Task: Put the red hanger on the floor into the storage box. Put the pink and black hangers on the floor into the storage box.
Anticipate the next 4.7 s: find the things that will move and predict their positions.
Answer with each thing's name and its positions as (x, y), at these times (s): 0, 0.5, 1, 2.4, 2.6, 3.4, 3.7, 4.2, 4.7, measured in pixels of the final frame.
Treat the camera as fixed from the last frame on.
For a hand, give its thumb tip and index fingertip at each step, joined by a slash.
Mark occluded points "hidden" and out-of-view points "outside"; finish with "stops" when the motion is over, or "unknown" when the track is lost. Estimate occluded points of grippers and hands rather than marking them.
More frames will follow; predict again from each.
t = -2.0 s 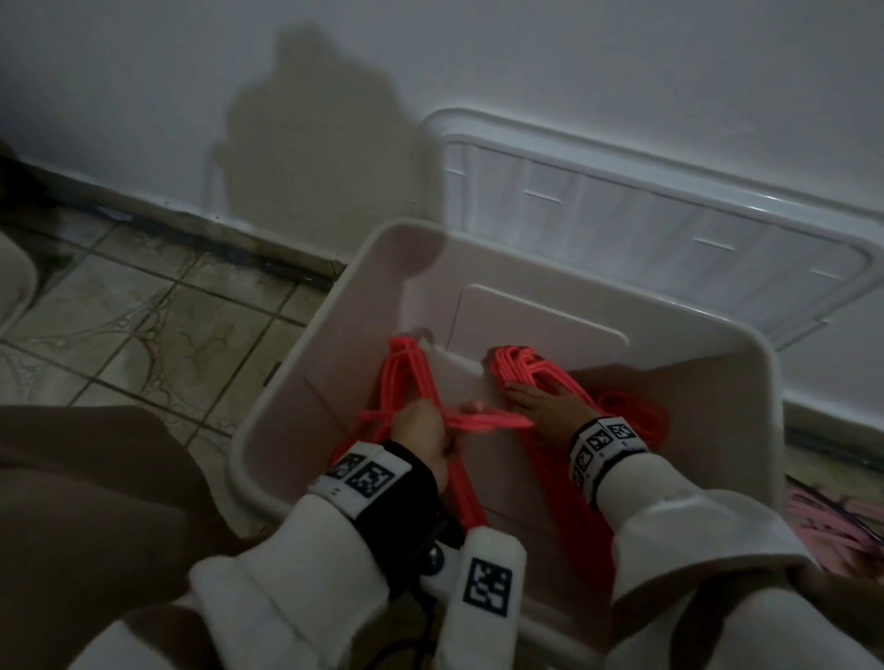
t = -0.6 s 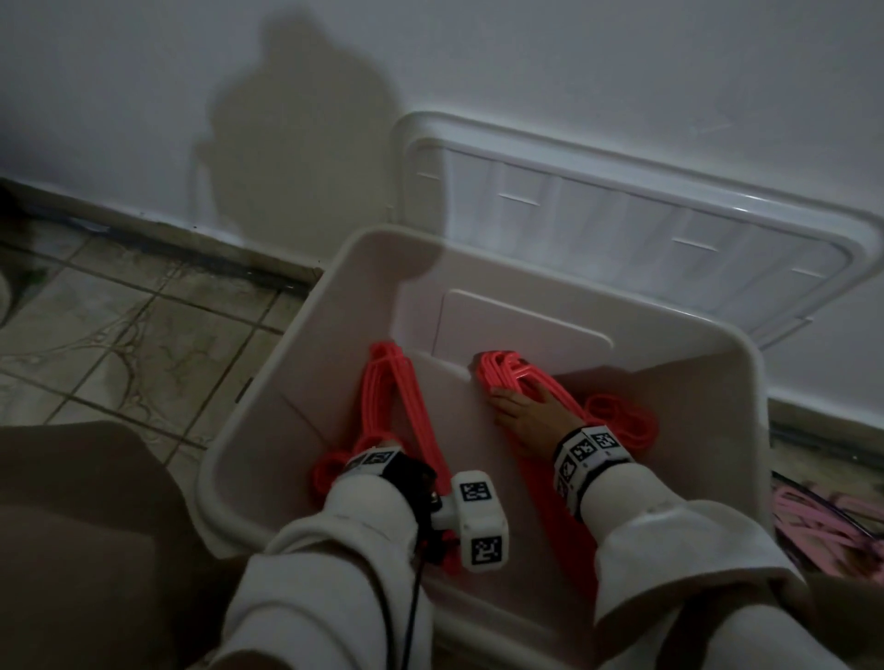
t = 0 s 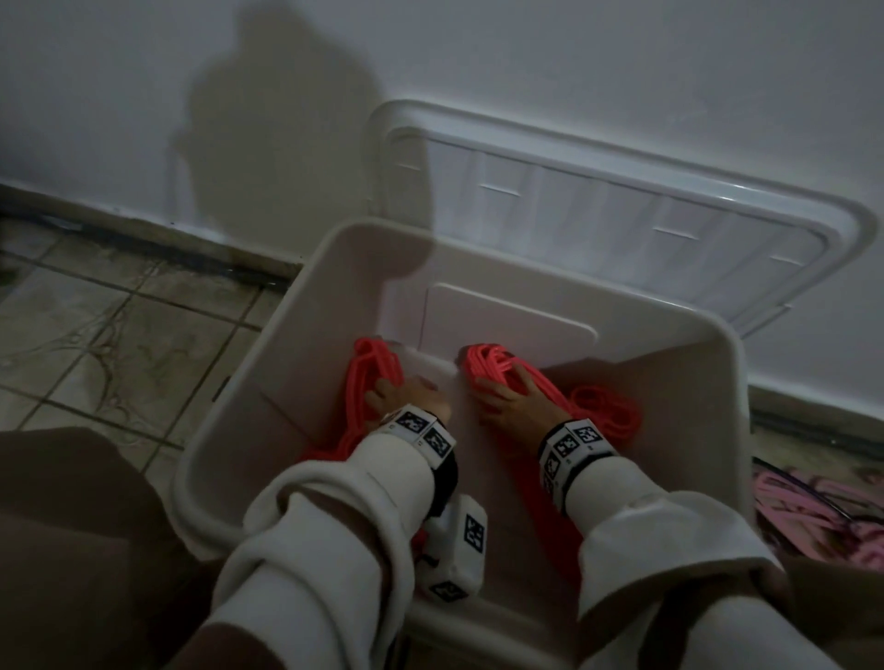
red hanger: (376, 414) (391, 434) (412, 459) stops
black hanger: hidden hidden hidden (843, 584) (859, 591) outside outside hidden hidden
pink hanger: hidden hidden hidden (755, 530) (762, 537) outside outside hidden hidden

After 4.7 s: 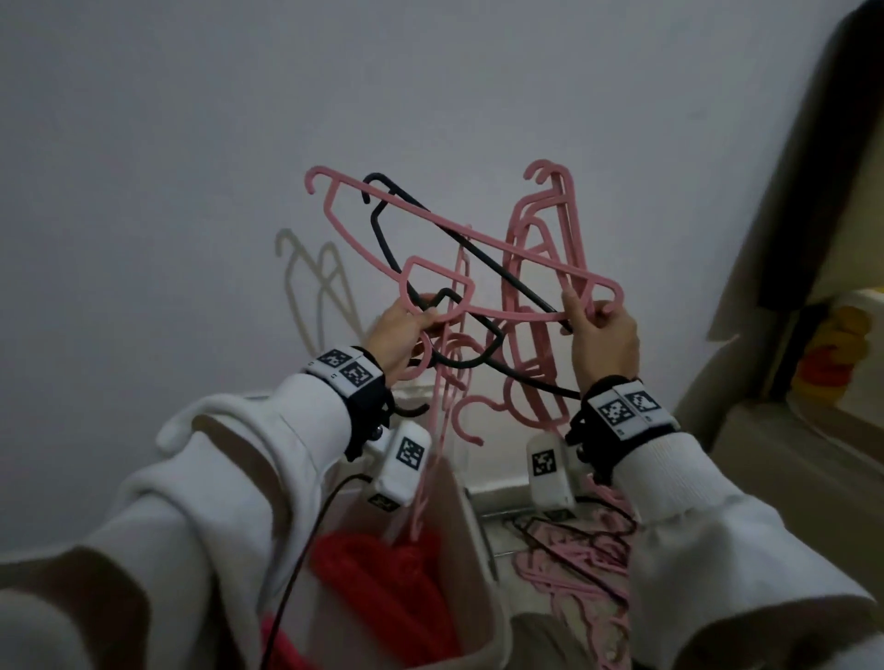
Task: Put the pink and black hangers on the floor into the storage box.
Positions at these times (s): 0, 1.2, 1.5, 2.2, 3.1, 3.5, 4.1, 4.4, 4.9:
black hanger: (459, 283) (264, 468) (278, 546) (278, 546) (278, 546) (278, 546) (287, 570) (284, 542) (301, 558)
pink hanger: (449, 265) (263, 453) (260, 487) (268, 524) (285, 440) (287, 455) (237, 494) (241, 489) (250, 483)
left hand: (435, 311)/(443, 303) (267, 484)/(255, 479) (249, 518)/(244, 522) (251, 522)/(257, 532) (278, 515)/(275, 528) (253, 464)/(279, 471) (200, 495)/(215, 495) (206, 487)/(221, 486) (216, 483)/(226, 483)
right hand: (572, 285)/(568, 311) (336, 500)/(342, 483) (345, 526)/(341, 519) (318, 538)/(317, 508) (330, 495)/(325, 490) (311, 520)/(309, 513) (310, 507)/(310, 516) (317, 470)/(314, 475) (326, 501)/(320, 491)

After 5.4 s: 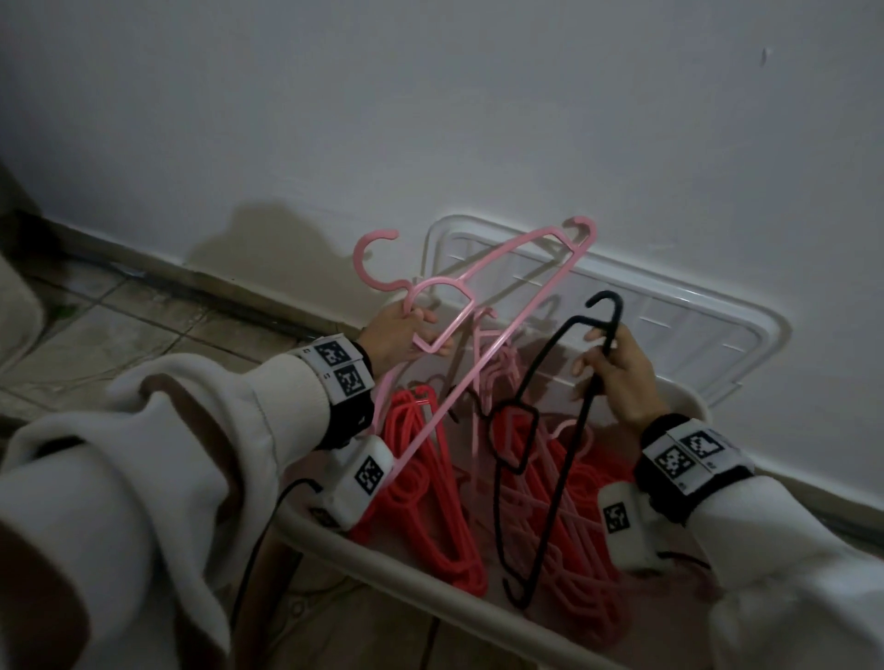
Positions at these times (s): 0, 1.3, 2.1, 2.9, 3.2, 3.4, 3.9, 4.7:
black hanger: (541, 442) (725, 389) (556, 329) (504, 374) (489, 383) (486, 390) (497, 400) (496, 409)
pink hanger: (463, 329) (478, 384) (453, 376) (482, 370) (477, 371) (474, 380) (484, 383) (474, 392)
pink hanger: hidden hidden hidden hidden (570, 483) (567, 486) (652, 487) (634, 415)
left hand: (427, 314)/(438, 319) (457, 355)/(471, 372) (431, 346)/(447, 351) (465, 330)/(451, 352) (455, 334)/(462, 359) (463, 336)/(443, 363) (471, 340)/(469, 369) (456, 349)/(459, 354)
right hand: (590, 349)/(588, 339) (633, 225)/(623, 245) (463, 488)/(445, 488) (488, 414)/(470, 417) (596, 466)/(592, 448) (606, 478)/(599, 471) (670, 435)/(641, 430) (769, 422)/(776, 450)

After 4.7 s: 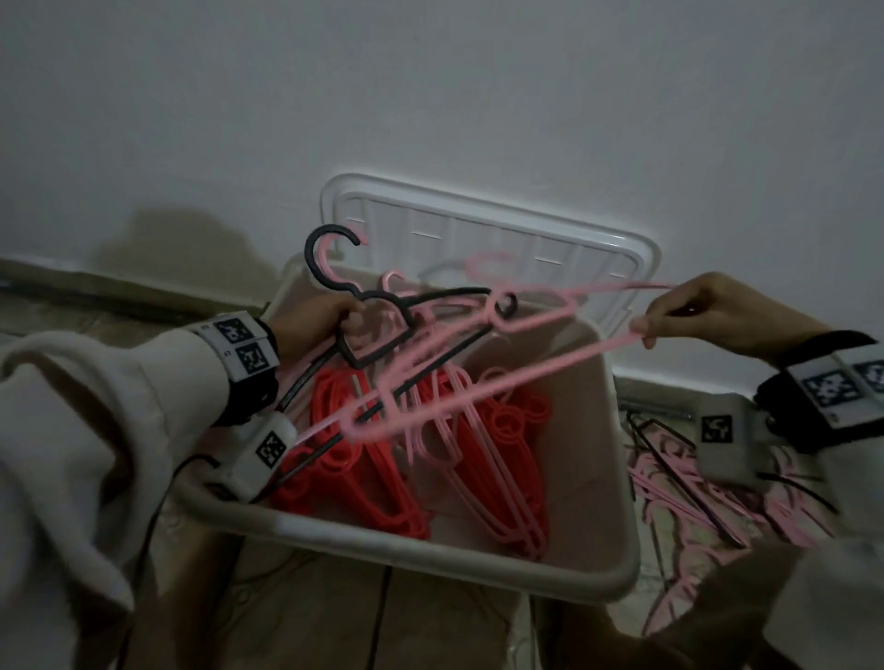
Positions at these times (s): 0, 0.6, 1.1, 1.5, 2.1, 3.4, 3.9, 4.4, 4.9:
black hanger: (389, 352) (403, 344) (389, 333) (369, 320) (367, 305) (380, 366) (399, 333) (391, 358) (412, 377)
pink hanger: (384, 348) (394, 338) (381, 330) (362, 318) (360, 303) (373, 362) (393, 329) (391, 355) (412, 372)
pink hanger: (518, 338) (463, 320) (386, 340) (367, 331) (360, 317) (376, 366) (399, 334) (396, 358) (415, 374)
pink hanger: hidden hidden hidden (463, 437) (460, 411) (501, 262) (420, 332) (405, 355) (419, 371)
left hand: (361, 309)/(361, 312) (388, 278)/(407, 294) (380, 290)/(372, 319) (347, 281)/(338, 314) (330, 260)/(310, 310) (388, 288)/(403, 311) (389, 360)/(385, 351) (364, 351)/(375, 347) (395, 369)/(393, 361)
right hand: (622, 322)/(639, 349) (538, 324)/(557, 331) (467, 339)/(469, 338) (445, 384)/(466, 371) (455, 350)/(453, 353) (389, 349)/(385, 361) (366, 449)/(349, 458) (411, 314)/(411, 296) (447, 344)/(434, 323)

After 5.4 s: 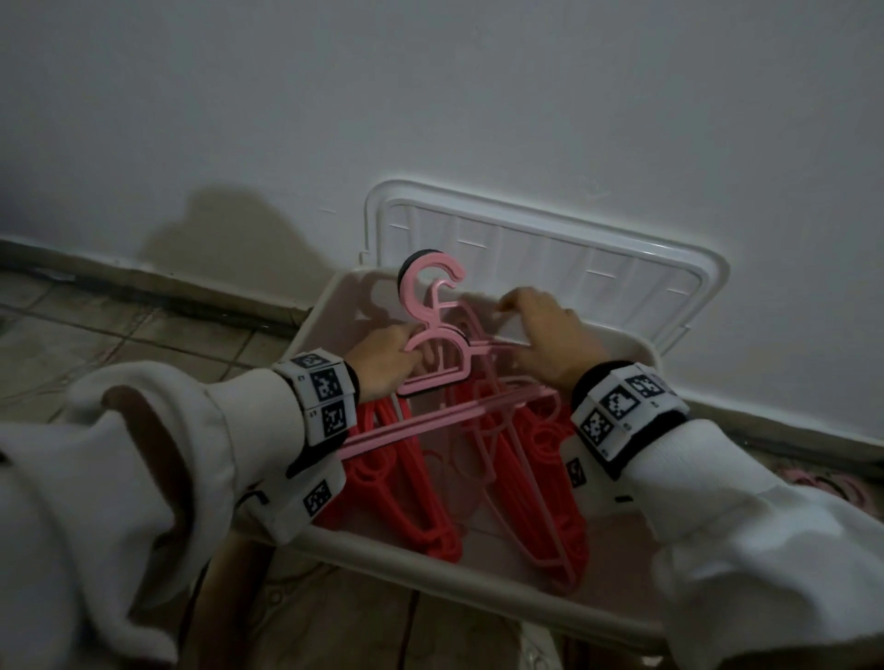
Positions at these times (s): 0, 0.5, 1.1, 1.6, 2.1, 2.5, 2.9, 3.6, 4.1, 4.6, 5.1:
black hanger: (439, 384) (409, 346) (408, 318) (418, 317) (434, 357) (434, 355) (415, 357) (405, 344) (407, 343) (406, 347) (416, 340)
pink hanger: (439, 380) (409, 342) (404, 316) (414, 313) (431, 352) (431, 348) (415, 347) (400, 336) (402, 333) (403, 336) (412, 330)
pink hanger: (439, 381) (409, 343) (404, 316) (414, 313) (431, 352) (434, 352) (418, 351) (402, 341) (405, 338) (406, 341) (415, 335)
pink hanger: (439, 381) (409, 343) (404, 316) (414, 313) (431, 352) (434, 352) (418, 351) (402, 341) (405, 338) (406, 341) (415, 335)
pink hanger: (518, 470) (500, 445) (518, 422) (603, 352) (563, 313) (462, 378) (413, 352) (393, 337) (395, 335) (398, 339) (410, 339)
pink hanger: hidden hidden (470, 414) (470, 414) (470, 414) (470, 414) (470, 414) (469, 413) (455, 417) (463, 423) (523, 410)
left hand: (417, 352)/(433, 358) (371, 322)/(387, 324) (362, 298)/(376, 298) (381, 270)/(397, 293) (420, 289)/(442, 310) (449, 368)/(428, 370) (410, 346)/(400, 334) (388, 331)/(379, 326) (390, 335)/(380, 334) (390, 333)/(386, 330) (396, 325)/(390, 322)
right hand: (506, 343)/(499, 308) (490, 417)/(494, 391) (539, 380)/(535, 371) (629, 332)/(622, 324) (487, 383)/(480, 368) (436, 439)/(421, 430) (406, 406)/(392, 397) (498, 413)/(501, 428) (477, 406)/(483, 410) (491, 380)/(495, 386) (559, 356)/(563, 372)

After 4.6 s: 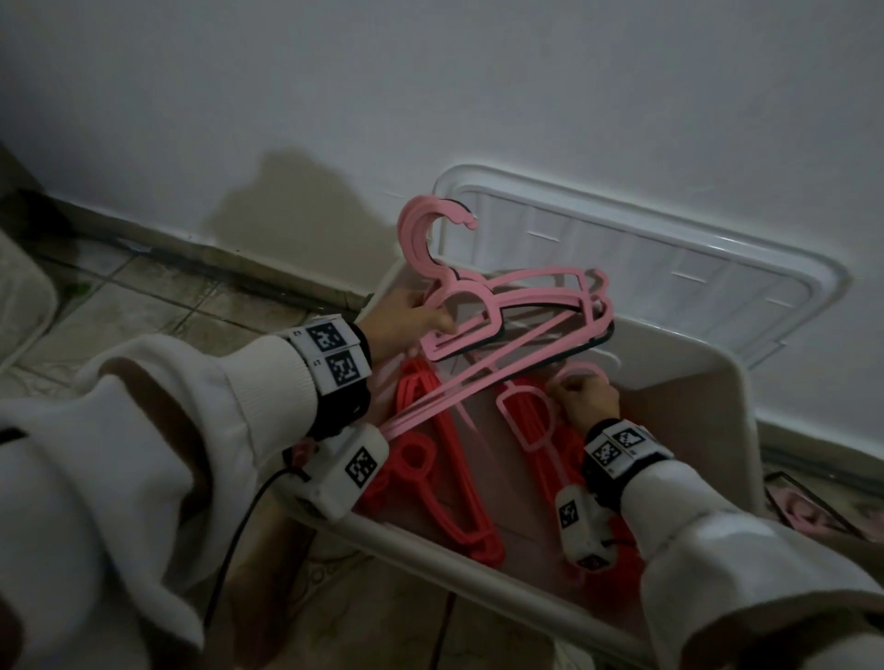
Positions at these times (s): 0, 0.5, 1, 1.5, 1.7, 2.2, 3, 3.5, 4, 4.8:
black hanger: (470, 343) (481, 336) (492, 297) (504, 370) (501, 371) (494, 350) (502, 368) (512, 403) (491, 415) (501, 419)
pink hanger: (467, 332) (479, 326) (488, 284) (499, 362) (497, 363) (491, 343) (499, 358) (509, 393) (487, 407) (499, 411)
pink hanger: (470, 337) (481, 332) (491, 291) (504, 370) (501, 368) (494, 347) (502, 362) (509, 393) (487, 407) (499, 411)
pink hanger: (470, 337) (481, 332) (491, 291) (504, 370) (501, 368) (494, 347) (502, 362) (509, 393) (487, 407) (499, 411)
pink hanger: (470, 337) (481, 332) (491, 291) (504, 370) (501, 368) (494, 347) (502, 362) (509, 393) (487, 407) (499, 411)
pink hanger: (518, 426) (587, 419) (569, 427) (541, 418) (521, 388) (496, 351) (503, 361) (512, 393) (490, 404) (505, 412)
left hand: (453, 327)/(450, 323) (461, 319)/(457, 316) (473, 268)/(458, 278) (536, 320)/(554, 334) (508, 395)/(509, 355) (458, 348)/(464, 343) (476, 347)/(477, 344) (472, 363)/(482, 366) (458, 381)/(450, 384) (512, 364)/(501, 355)
right hand: (550, 383)/(552, 388) (630, 365)/(632, 382) (592, 348)/(606, 351) (540, 310)/(535, 328) (515, 302)/(515, 316) (542, 406)/(542, 403) (565, 452)/(550, 431) (659, 433)/(643, 410) (581, 367)/(608, 382) (602, 399)/(617, 373)

